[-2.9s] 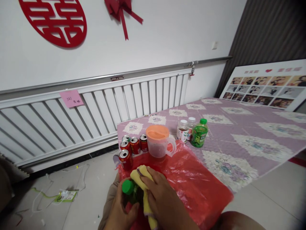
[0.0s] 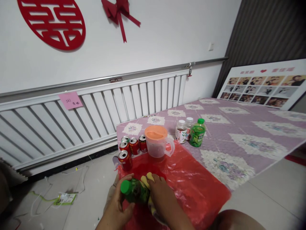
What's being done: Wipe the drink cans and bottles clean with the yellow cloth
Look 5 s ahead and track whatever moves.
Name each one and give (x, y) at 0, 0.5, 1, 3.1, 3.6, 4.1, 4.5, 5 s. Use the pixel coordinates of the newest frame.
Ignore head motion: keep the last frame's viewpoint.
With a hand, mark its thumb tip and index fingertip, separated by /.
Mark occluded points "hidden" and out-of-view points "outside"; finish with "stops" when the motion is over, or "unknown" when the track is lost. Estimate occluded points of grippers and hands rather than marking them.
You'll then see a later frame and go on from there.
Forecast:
green tea bottle: (136, 192) (134, 192) (132, 192) hidden (143, 185) (162, 169) (174, 164) (189, 155)
yellow cloth: (149, 187) (145, 189) (142, 185) (197, 185) (198, 186) stops
right hand: (154, 194)/(145, 179) (150, 191)/(141, 177) (147, 184)/(134, 170) (170, 173)/(165, 170) (172, 175)/(164, 171) (177, 183)/(168, 165) (198, 180)/(175, 160) (202, 171)/(190, 153)

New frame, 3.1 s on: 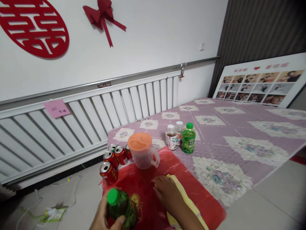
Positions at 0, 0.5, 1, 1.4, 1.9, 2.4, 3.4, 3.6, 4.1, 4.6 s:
green tea bottle: hidden (121, 204) (137, 185) (148, 179) (164, 168) (172, 157) (178, 144) (179, 145) (181, 145) (182, 146)
yellow cloth: (184, 199) (183, 201) (173, 202) stops
right hand: (155, 186)/(150, 182) (157, 188)/(149, 183) (155, 202)/(149, 178) (175, 201)/(156, 173) (182, 187)/(173, 164) (183, 175)/(183, 156) (206, 159)/(202, 158) (206, 159)/(201, 158) (204, 159)/(199, 157) (203, 159)/(199, 158)

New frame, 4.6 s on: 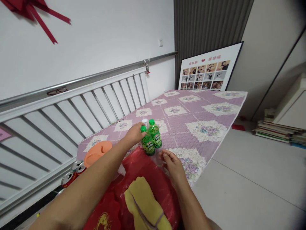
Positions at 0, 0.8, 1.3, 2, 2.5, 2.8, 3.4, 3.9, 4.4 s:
red drink can: (69, 180) (69, 180) (69, 180) (69, 180) (69, 180) (69, 180) (63, 197) (66, 197) (79, 208)
left hand: (144, 133)/(144, 125) (143, 196)/(150, 187) unknown
right hand: (162, 152)/(161, 151) (156, 154)/(155, 153) (133, 177)/(132, 172) (134, 186)/(134, 187) (129, 187)/(132, 185) (129, 187)/(131, 185) (132, 186)/(135, 182) (131, 186)/(135, 183) (128, 186)/(131, 187)

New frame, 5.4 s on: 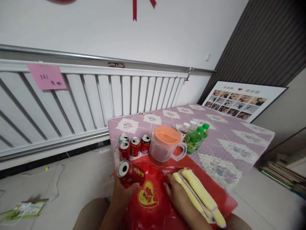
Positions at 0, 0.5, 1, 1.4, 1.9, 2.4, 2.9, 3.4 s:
red drink can: (131, 172) (142, 181) (147, 180) stops
left hand: (136, 181)/(123, 166) (142, 188)/(130, 165) (142, 193)/(138, 168) (141, 192)/(139, 168) (141, 191)/(139, 169) (141, 191)/(139, 169) stops
right hand: (167, 182)/(162, 174) (143, 194)/(147, 167) (146, 188)/(148, 166) (147, 189)/(147, 167) (146, 190)/(147, 167) (148, 191)/(148, 168) (184, 165)/(181, 163) (186, 146)/(179, 149)

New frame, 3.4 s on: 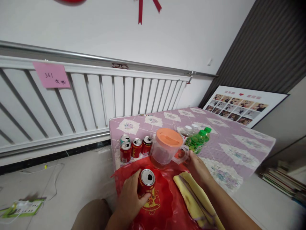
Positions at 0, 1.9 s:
clear pitcher with orange lid: (166, 147) (185, 179)
right hand: (188, 149)/(181, 152) (201, 152)/(214, 169)

